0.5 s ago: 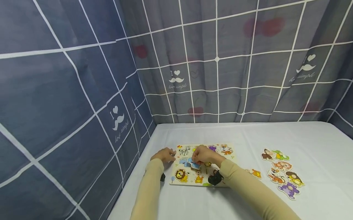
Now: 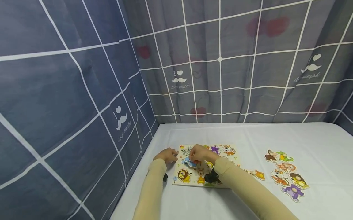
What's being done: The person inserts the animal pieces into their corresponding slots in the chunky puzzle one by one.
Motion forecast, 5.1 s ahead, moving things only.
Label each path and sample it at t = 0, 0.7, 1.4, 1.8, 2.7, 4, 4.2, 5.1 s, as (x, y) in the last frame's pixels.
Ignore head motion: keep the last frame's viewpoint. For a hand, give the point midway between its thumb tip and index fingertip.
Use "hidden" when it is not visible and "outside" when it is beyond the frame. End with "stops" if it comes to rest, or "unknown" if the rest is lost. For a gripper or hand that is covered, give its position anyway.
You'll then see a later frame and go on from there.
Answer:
right hand: (189, 163) (189, 163) (187, 163) (186, 163) (188, 165) (196, 168) (200, 169) (221, 164)

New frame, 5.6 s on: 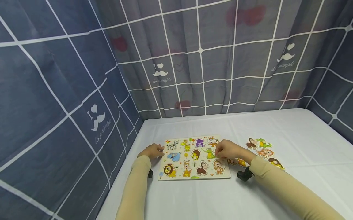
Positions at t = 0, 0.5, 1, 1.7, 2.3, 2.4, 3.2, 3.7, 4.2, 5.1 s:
orange kangaroo puzzle piece: (237, 162) (237, 162) (237, 162) (237, 163) (238, 163) (238, 163) (235, 161) (229, 159) (226, 159) (216, 161)
right hand: (217, 158) (224, 160) (234, 164) (237, 166) (237, 167) (237, 166) (232, 161) (226, 159) (223, 159) (215, 161)

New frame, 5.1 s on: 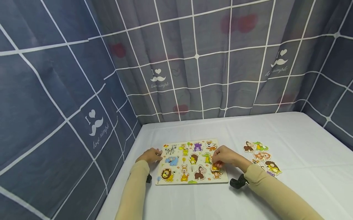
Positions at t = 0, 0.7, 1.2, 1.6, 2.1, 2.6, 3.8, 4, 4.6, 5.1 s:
orange kangaroo puzzle piece: (214, 164) (206, 165) (201, 165) (196, 168) (193, 169) (187, 171) (184, 174) stops
right hand: (213, 165) (204, 165) (199, 165) (194, 169) (191, 170) (185, 171) (182, 174) (181, 174) (182, 175) (183, 176)

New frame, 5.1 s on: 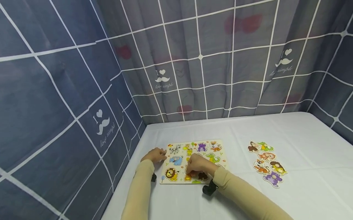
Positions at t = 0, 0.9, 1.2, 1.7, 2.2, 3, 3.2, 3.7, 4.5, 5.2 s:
right hand: (187, 176) (194, 177) (199, 174) (210, 168) (219, 163) (238, 155) (242, 153) (250, 148) (255, 147) (253, 148)

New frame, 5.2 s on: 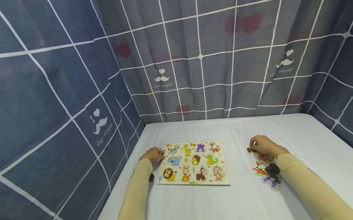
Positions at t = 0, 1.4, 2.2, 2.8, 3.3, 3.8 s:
dark brown gorilla puzzle piece: (252, 149) (238, 147) (227, 150) (223, 153) (223, 155) (219, 157)
right hand: (252, 149) (238, 148) (227, 151) (224, 154) (223, 155) (219, 157)

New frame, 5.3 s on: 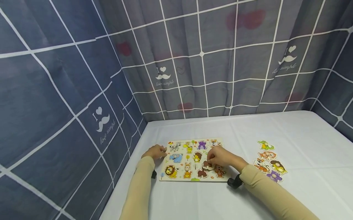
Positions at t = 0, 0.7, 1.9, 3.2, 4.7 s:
dark brown gorilla puzzle piece: (208, 164) (206, 167) (202, 172) stops
right hand: (208, 164) (205, 167) (202, 172) (202, 173) (211, 168)

